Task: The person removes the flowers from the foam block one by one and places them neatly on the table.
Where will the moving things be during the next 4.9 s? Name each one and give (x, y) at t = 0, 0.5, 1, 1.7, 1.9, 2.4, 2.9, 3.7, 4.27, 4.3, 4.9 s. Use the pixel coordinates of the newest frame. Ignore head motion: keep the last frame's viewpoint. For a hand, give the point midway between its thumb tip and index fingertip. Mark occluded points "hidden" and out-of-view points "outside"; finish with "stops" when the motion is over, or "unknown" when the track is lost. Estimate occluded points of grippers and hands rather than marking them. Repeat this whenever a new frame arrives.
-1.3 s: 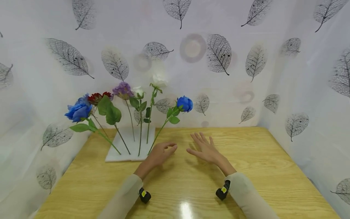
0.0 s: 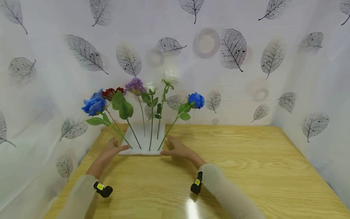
white foam block: (144, 140) (144, 140) (146, 139) (161, 142) (167, 142) (187, 142) (203, 141) (217, 141) stops
large blue rose: (105, 118) (105, 118) (107, 118) (127, 121) (135, 121) (159, 120) (179, 120) (195, 119) stops
blue iris flower: (103, 100) (103, 100) (105, 100) (121, 101) (127, 101) (148, 100) (166, 100) (180, 102) stops
red flower with green leaves: (123, 108) (123, 108) (125, 107) (142, 110) (149, 110) (172, 109) (192, 108) (206, 108) stops
left hand: (120, 141) (125, 145) (127, 146) (143, 149) (149, 149) (168, 149) (186, 148) (198, 146) (199, 146) (199, 146) (198, 139)
right hand: (163, 143) (160, 143) (161, 145) (177, 147) (185, 148) (205, 150) (221, 149) (233, 150) stops

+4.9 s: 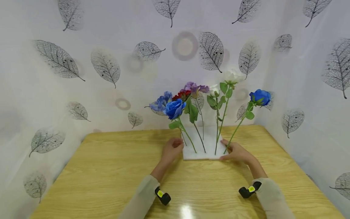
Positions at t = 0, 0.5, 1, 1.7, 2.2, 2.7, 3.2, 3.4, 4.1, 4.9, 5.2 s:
large blue rose: (180, 123) (180, 123) (181, 124) (183, 122) (186, 124) (185, 124) (184, 124) (184, 124) (182, 122) (172, 111) (171, 107)
left hand: (183, 143) (189, 141) (192, 144) (194, 145) (194, 146) (195, 146) (195, 146) (195, 146) (195, 145) (186, 135) (182, 132)

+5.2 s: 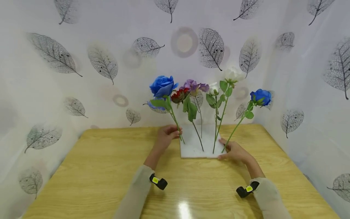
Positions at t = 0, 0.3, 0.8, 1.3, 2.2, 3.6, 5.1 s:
large blue rose: (170, 105) (168, 103) (136, 100) (93, 114) (89, 148) (97, 154) (102, 151)
left hand: (180, 131) (173, 129) (147, 127) (110, 138) (92, 163) (95, 167) (97, 150)

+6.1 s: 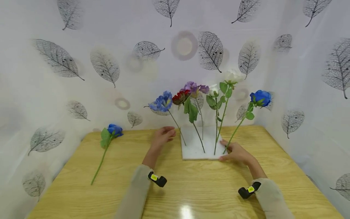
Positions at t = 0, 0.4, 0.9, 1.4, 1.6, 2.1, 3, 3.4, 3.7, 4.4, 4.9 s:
blue iris flower: (169, 111) (169, 111) (169, 111) (169, 111) (167, 112) (168, 113) (172, 115) (171, 113) (172, 112) (174, 113) (164, 104)
left hand: (173, 129) (178, 132) (181, 134) (182, 135) (182, 135) (182, 135) (184, 135) (183, 135) (184, 135) (181, 131) (168, 126)

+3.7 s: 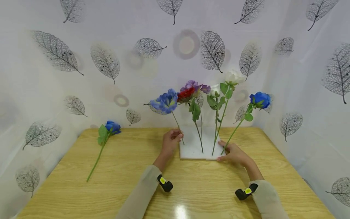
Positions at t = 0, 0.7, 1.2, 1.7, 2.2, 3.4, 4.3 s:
blue iris flower: (172, 111) (173, 112) (164, 102) (148, 102) (127, 111) (118, 135) (117, 138)
left hand: (182, 134) (180, 130) (167, 124) (149, 126) (122, 138) (110, 157) (109, 159)

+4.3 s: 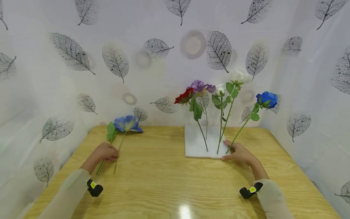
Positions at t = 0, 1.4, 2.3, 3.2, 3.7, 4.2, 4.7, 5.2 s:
left hand: (117, 154) (128, 137) (185, 132) (202, 135) stops

